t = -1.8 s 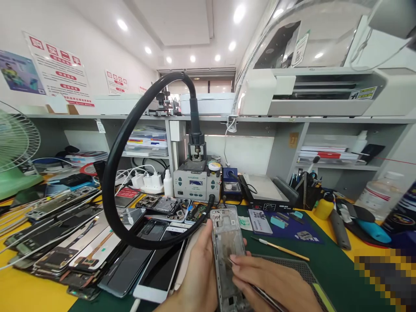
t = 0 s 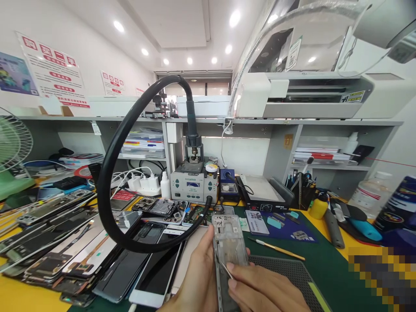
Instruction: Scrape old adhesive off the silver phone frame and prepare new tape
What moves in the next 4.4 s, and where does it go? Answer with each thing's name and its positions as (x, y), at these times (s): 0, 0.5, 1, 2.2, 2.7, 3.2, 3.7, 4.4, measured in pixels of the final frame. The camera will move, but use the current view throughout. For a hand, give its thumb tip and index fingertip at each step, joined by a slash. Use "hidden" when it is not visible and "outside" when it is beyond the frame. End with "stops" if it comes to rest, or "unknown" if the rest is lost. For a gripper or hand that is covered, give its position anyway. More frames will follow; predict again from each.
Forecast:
silver phone frame: (231, 262) (237, 265) (236, 267) (297, 298) (305, 308) outside outside outside
metal tweezers: hidden hidden (235, 268) (298, 217) (296, 218) (292, 221) (283, 233) (286, 227)
left hand: (214, 225)/(243, 240) (222, 227)/(251, 231) (222, 228)/(250, 238) (243, 259)/(238, 249) (236, 266)/(224, 250) (244, 266)/(232, 254) (259, 257)/(263, 247) (211, 194)/(208, 191)

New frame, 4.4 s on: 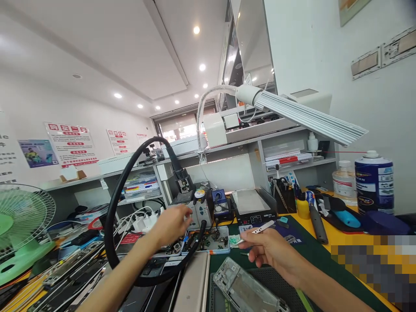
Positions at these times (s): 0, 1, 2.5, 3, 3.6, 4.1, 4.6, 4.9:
silver phone frame: (249, 289) (249, 289) (260, 295) (262, 289) (246, 273) (241, 266) stops
metal tweezers: (255, 233) (258, 229) (263, 222) (261, 224) (255, 256) (253, 258) (255, 249) (255, 252)
left hand: (195, 219)/(193, 216) (177, 204)/(174, 202) outside/(251, 275) outside/(242, 268) outside/(242, 283) outside/(239, 279) outside/(233, 271) outside/(234, 272)
right hand: (240, 231)/(240, 238) (243, 228)/(243, 232) (248, 220)/(245, 224) (247, 224)/(246, 227) (252, 265)/(267, 278) (253, 274)/(267, 284) (251, 263)/(266, 277) (252, 269)/(269, 283)

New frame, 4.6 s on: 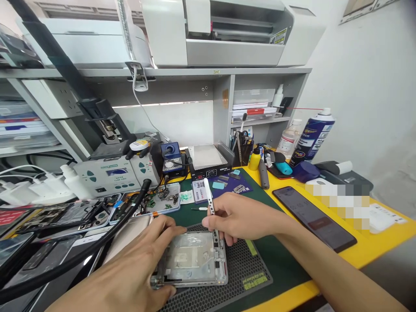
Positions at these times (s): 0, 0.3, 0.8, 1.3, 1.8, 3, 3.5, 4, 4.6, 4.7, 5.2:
silver phone frame: (192, 257) (192, 258) (192, 258) (194, 259) (191, 260) (184, 258) (183, 249) (181, 237) stops
metal tweezers: (211, 208) (211, 212) (211, 209) (203, 210) (202, 218) (202, 220) (205, 214) (210, 196) (210, 194) stops
left hand: (161, 282)/(182, 232) (162, 281)/(183, 232) (162, 282)/(182, 234) (170, 293)/(183, 254) (163, 292)/(188, 264) (161, 279)/(166, 284) (167, 264)/(160, 284) (159, 242)/(165, 236) (156, 241)/(163, 244) (157, 241)/(162, 242) (148, 242)/(156, 249)
right hand: (205, 224)/(220, 236) (205, 232)/(224, 242) (203, 226)/(218, 237) (184, 219)/(198, 234) (177, 239)/(184, 243) (180, 242)/(182, 244) (182, 230)/(182, 234) (187, 202)/(190, 209) (188, 198)/(191, 205) (189, 197)/(191, 200) (189, 195)/(193, 201)

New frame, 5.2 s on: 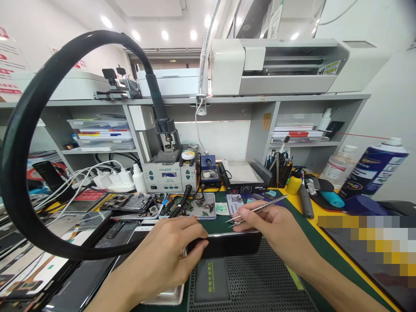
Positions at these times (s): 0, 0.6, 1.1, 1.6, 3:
silver phone frame: (226, 244) (230, 251) (235, 233) (236, 236) (240, 221)
metal tweezers: (258, 209) (258, 208) (264, 200) (272, 200) (270, 201)
left hand: (203, 240)/(207, 249) (206, 255)/(206, 263) (209, 253)/(220, 253) (220, 253)/(206, 200) (201, 197)/(230, 218)
right hand: (240, 207)/(238, 213) (240, 206)/(239, 218) (251, 194)/(245, 207) (253, 192)/(249, 204) (247, 201)/(243, 203)

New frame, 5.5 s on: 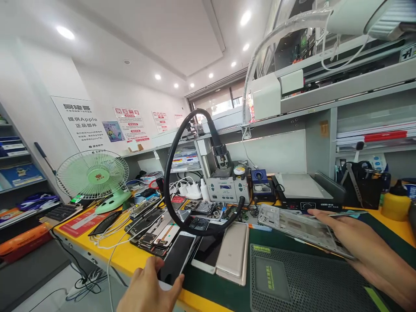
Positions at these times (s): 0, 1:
dark glossy smartphone: (177, 257) (187, 240)
left hand: (172, 267)/(160, 265) (176, 219)/(169, 217)

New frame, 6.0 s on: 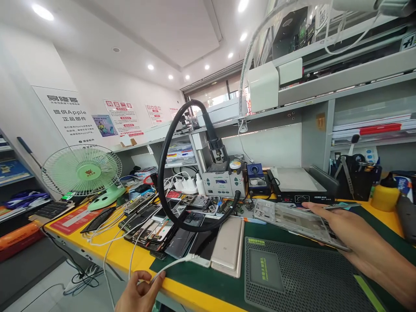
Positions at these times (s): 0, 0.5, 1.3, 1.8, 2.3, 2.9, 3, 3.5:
silver phone frame: (298, 223) (298, 223) (298, 223) (296, 223) (294, 224) (285, 236) stops
metal tweezers: (335, 206) (335, 207) (333, 207) (334, 207) (330, 208) (323, 206) (321, 208) (339, 204)
white charging cable: hidden (148, 247) (180, 247) (179, 250) (200, 237) stops
right hand: (304, 206)/(301, 204) (303, 207)/(300, 205) (303, 206)/(300, 206) (304, 206)/(300, 206) (301, 205)/(297, 208) (298, 201)/(293, 214) (296, 202)/(292, 214) (308, 196)/(302, 199)

